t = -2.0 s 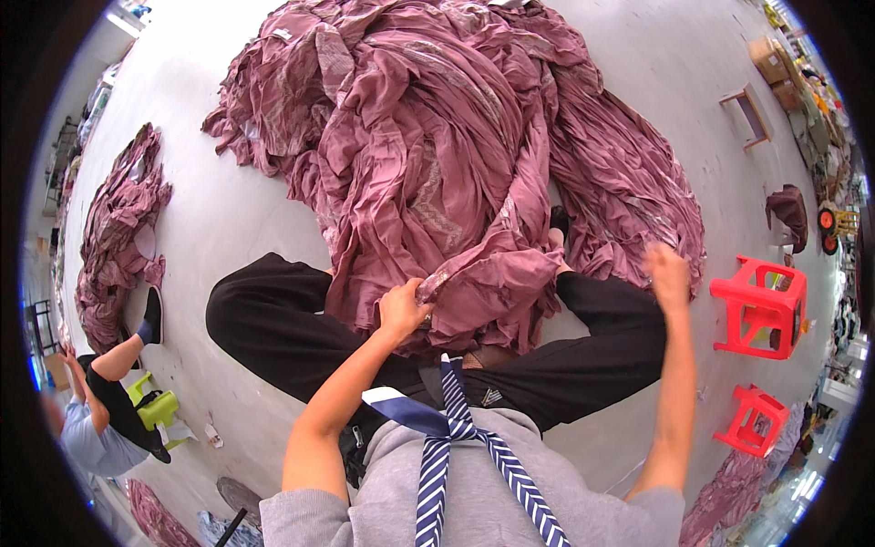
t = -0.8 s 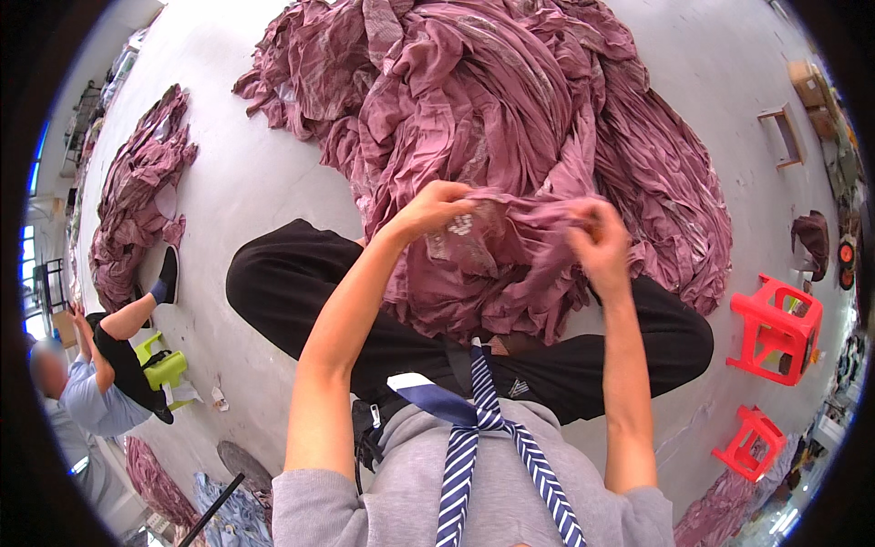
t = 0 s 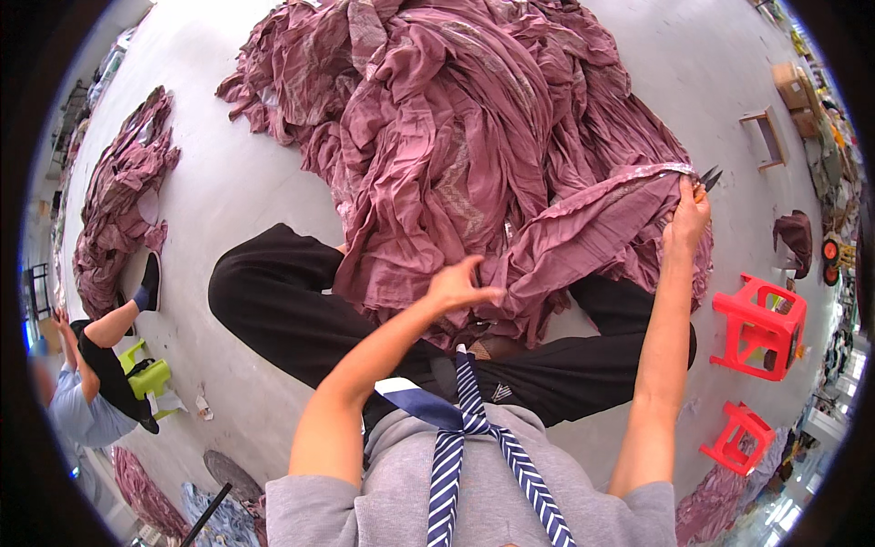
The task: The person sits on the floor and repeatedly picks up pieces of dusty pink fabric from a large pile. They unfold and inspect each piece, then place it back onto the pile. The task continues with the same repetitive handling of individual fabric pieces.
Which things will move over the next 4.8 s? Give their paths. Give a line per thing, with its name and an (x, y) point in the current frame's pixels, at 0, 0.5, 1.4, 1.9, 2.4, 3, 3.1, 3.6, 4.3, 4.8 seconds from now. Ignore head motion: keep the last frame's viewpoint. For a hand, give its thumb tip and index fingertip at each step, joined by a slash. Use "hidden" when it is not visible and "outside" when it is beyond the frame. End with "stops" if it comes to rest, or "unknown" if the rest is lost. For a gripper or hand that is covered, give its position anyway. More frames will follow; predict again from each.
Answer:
small thread snips: (708, 182) (646, 182) (700, 307) hidden hidden hidden (534, 208) (438, 281) (458, 268) (440, 311)
dusty pink embroidered garment: (581, 230) (564, 210) (674, 214) (647, 199) stops
dusty pink embroidered garment: (444, 185) (444, 185) (444, 185) (444, 185) (514, 207) (435, 190) (438, 197) (433, 200) (424, 201) (441, 211)
left hand: (498, 295)/(476, 261) (485, 237)/(505, 238) (438, 243)/(433, 239) (445, 278)/(441, 274) (440, 228)/(471, 236) (374, 221)/(400, 208) (370, 224)/(401, 214) (368, 221)/(401, 210) (356, 207)/(394, 198) (386, 218)/(367, 205)
right hand: (686, 172)/(688, 190) (623, 190)/(624, 194) (698, 322)/(706, 316) (520, 275)/(530, 279) (433, 364)/(436, 355) (478, 197)/(481, 185) (505, 215)/(505, 210) (451, 278)/(447, 244) (468, 267)/(466, 255) (447, 299)/(444, 289)

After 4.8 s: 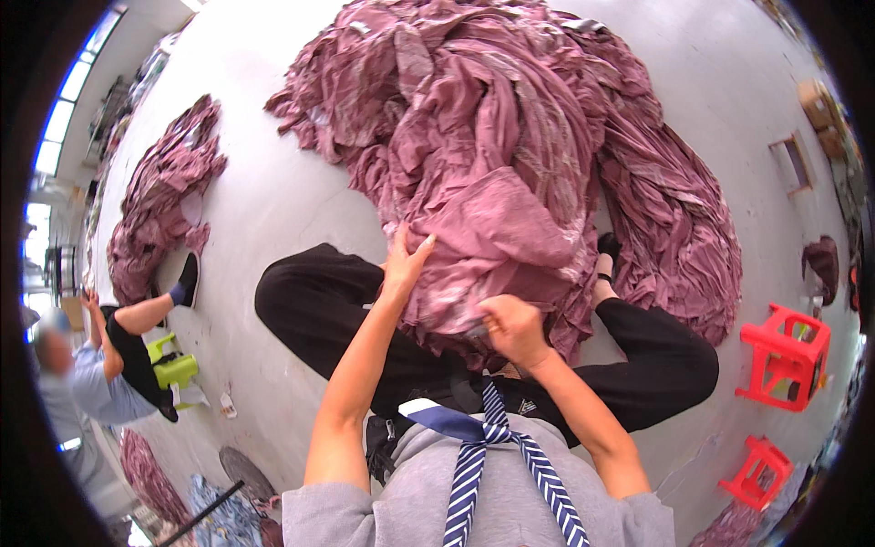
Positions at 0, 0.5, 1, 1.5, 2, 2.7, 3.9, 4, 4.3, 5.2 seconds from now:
small thread snips: (479, 328) (529, 294) (560, 271) (555, 276) (546, 285) (592, 254) (557, 266) (556, 255) (804, 219) (804, 197)
dusty pink embroidered garment: (489, 232) (501, 228) (475, 225) (504, 226) (504, 222) (521, 230) (519, 218) (517, 215) (684, 179) (678, 171)
left hand: (432, 239)/(414, 226) (472, 287)/(472, 282) (369, 239)/(368, 232) (519, 262)/(527, 251) (483, 253)/(499, 239) (503, 263)/(523, 258) (520, 268)/(524, 244) (521, 274)/(525, 243) (453, 232)/(451, 218) (467, 270)/(469, 266)
right hand: (486, 318)/(484, 308) (510, 315)/(508, 308) (540, 269)/(542, 274) (570, 249)/(560, 249) (525, 273)/(546, 250) (565, 269)/(576, 273) (521, 285)/(534, 257) (527, 283)/(536, 257) (760, 209)/(770, 197) (768, 189)/(774, 181)

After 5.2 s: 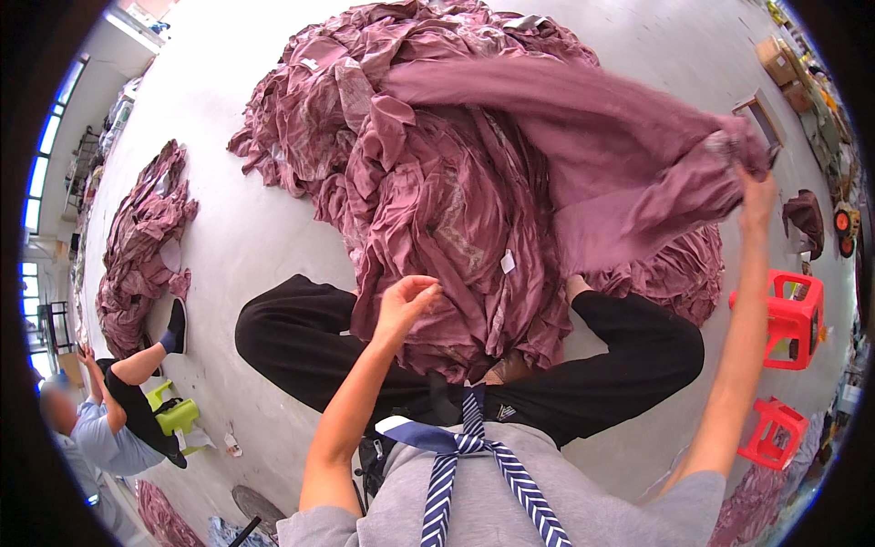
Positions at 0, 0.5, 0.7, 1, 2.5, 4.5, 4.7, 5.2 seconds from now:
small thread snips: (770, 160) hidden hidden hidden (540, 303) (567, 271) (563, 276) (567, 278)
dusty pink embroidered garment: (629, 157) (637, 182) stops
dusty pink embroidered garment: (462, 239) (462, 239) (462, 239) (493, 250) (511, 270) (519, 284) (513, 287) (514, 294)
left hand: (431, 288)/(433, 284) (425, 310)/(423, 305) (442, 316)/(440, 310) (461, 312)/(446, 289) (461, 287)/(457, 268) (375, 165)/(380, 110) unknown
right hand: (729, 159)/(735, 149) (615, 219)/(620, 224) (532, 268)/(538, 274) (489, 293)/(489, 294) (524, 309)/(518, 301) (546, 276)/(549, 280) (543, 283)/(545, 287) (547, 285)/(549, 288)

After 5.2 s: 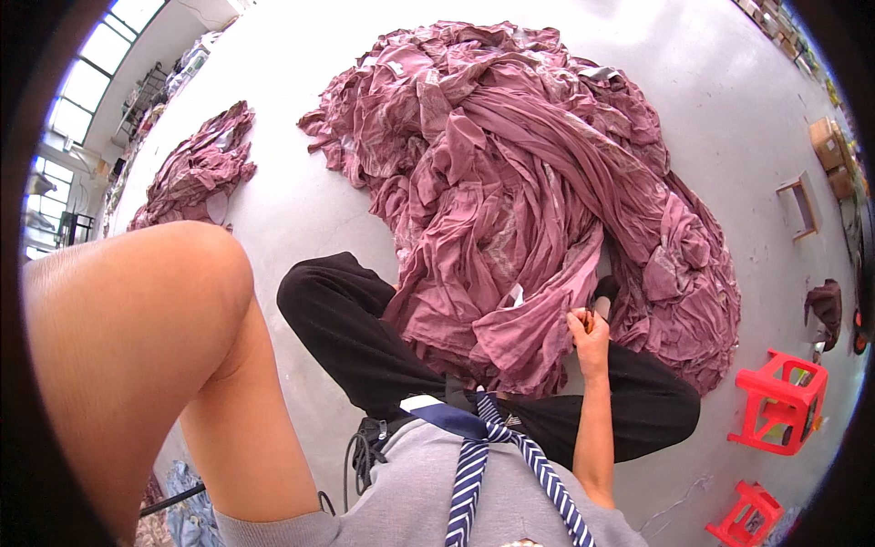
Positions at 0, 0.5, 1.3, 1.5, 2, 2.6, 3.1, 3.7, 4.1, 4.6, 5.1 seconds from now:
small thread snips: (589, 313) (600, 309) (612, 330) (609, 330) (679, 362) (603, 291) (564, 301) (582, 325) (588, 319) (599, 322) (582, 316)
dusty pink embroidered garment: (540, 315) (564, 314) (580, 297) (585, 296) (584, 310) (541, 280) (545, 274) (564, 270) stops
right hand: (570, 316)/(571, 319) (581, 309)/(580, 315) (597, 327)/(595, 332) (593, 326)/(590, 332) (662, 354)/(661, 355) (578, 290)/(585, 280) (565, 302)/(568, 294) (573, 323)/(580, 318) (572, 312)/(581, 304) (588, 316)/(601, 312) (579, 320)/(591, 316)

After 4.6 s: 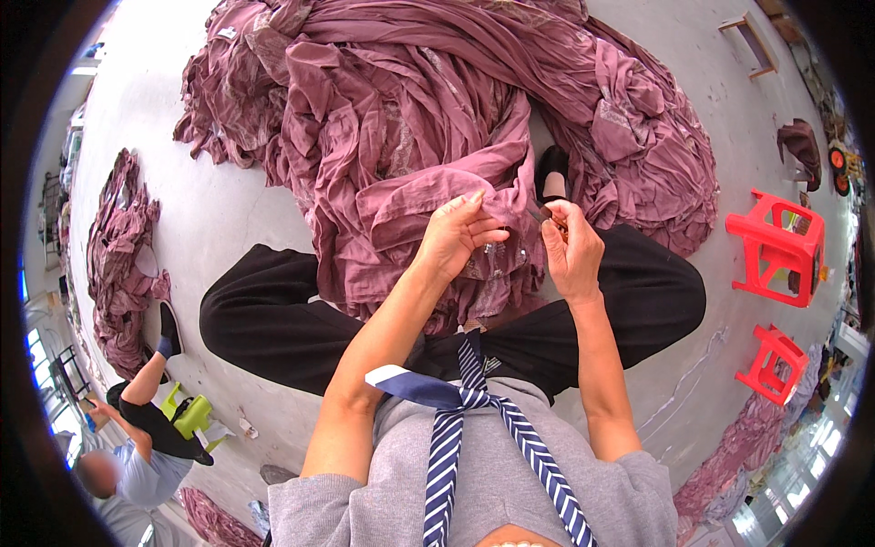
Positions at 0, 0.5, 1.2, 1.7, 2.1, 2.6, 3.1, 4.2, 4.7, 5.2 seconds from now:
small thread snips: (555, 223) (531, 220) (570, 201) (554, 210) (580, 202) hidden hidden (467, 228) hidden hidden
dusty pink embroidered garment: (458, 189) (461, 188) (461, 189) (477, 187) (487, 192) (556, 194) (603, 159) stops
dusty pink embroidered garment: hidden hidden hidden hidden hidden hidden (426, 202) (436, 199) (409, 181) (387, 183)
left hand: (473, 195)/(483, 198) (478, 193)/(487, 200) (488, 195)/(492, 202) (481, 196)/(480, 193) (500, 225)/(506, 225) (393, 192)/(377, 176) (379, 228)/(374, 217) (440, 265)/(428, 236) (379, 216)/(411, 220) (318, 198)/(340, 215)
right hand: (539, 221)/(555, 209) (530, 227)/(544, 218) (560, 215)/(573, 199) (541, 213)/(540, 208) (558, 207)/(553, 203) (772, 186)/(771, 190) (483, 225)/(494, 201) (460, 236)/(469, 236) (485, 149)/(467, 156) (406, 195)/(405, 166)

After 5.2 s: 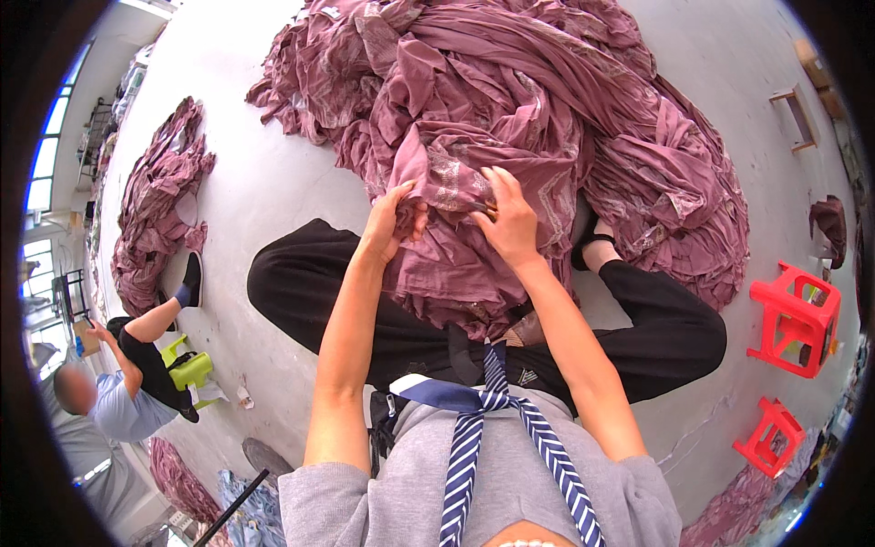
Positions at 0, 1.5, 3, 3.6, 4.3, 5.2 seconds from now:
small thread snips: hidden hidden (569, 169) (575, 208) (563, 222) (553, 168)
dusty pink embroidered garment: (472, 185) (479, 167) (488, 167) (492, 164) (495, 163) (501, 121)
left hand: (403, 182)/(420, 203) (436, 212)/(432, 209) (536, 239)/(536, 218) (525, 241)/(536, 211) (523, 236)/(539, 208) (407, 115)/(422, 56)
right hand: (483, 201)/(490, 174) (552, 201)/(556, 209) (548, 179)/(542, 188) (544, 199)/(549, 205) (562, 232)/(576, 221) (548, 171)/(555, 156)

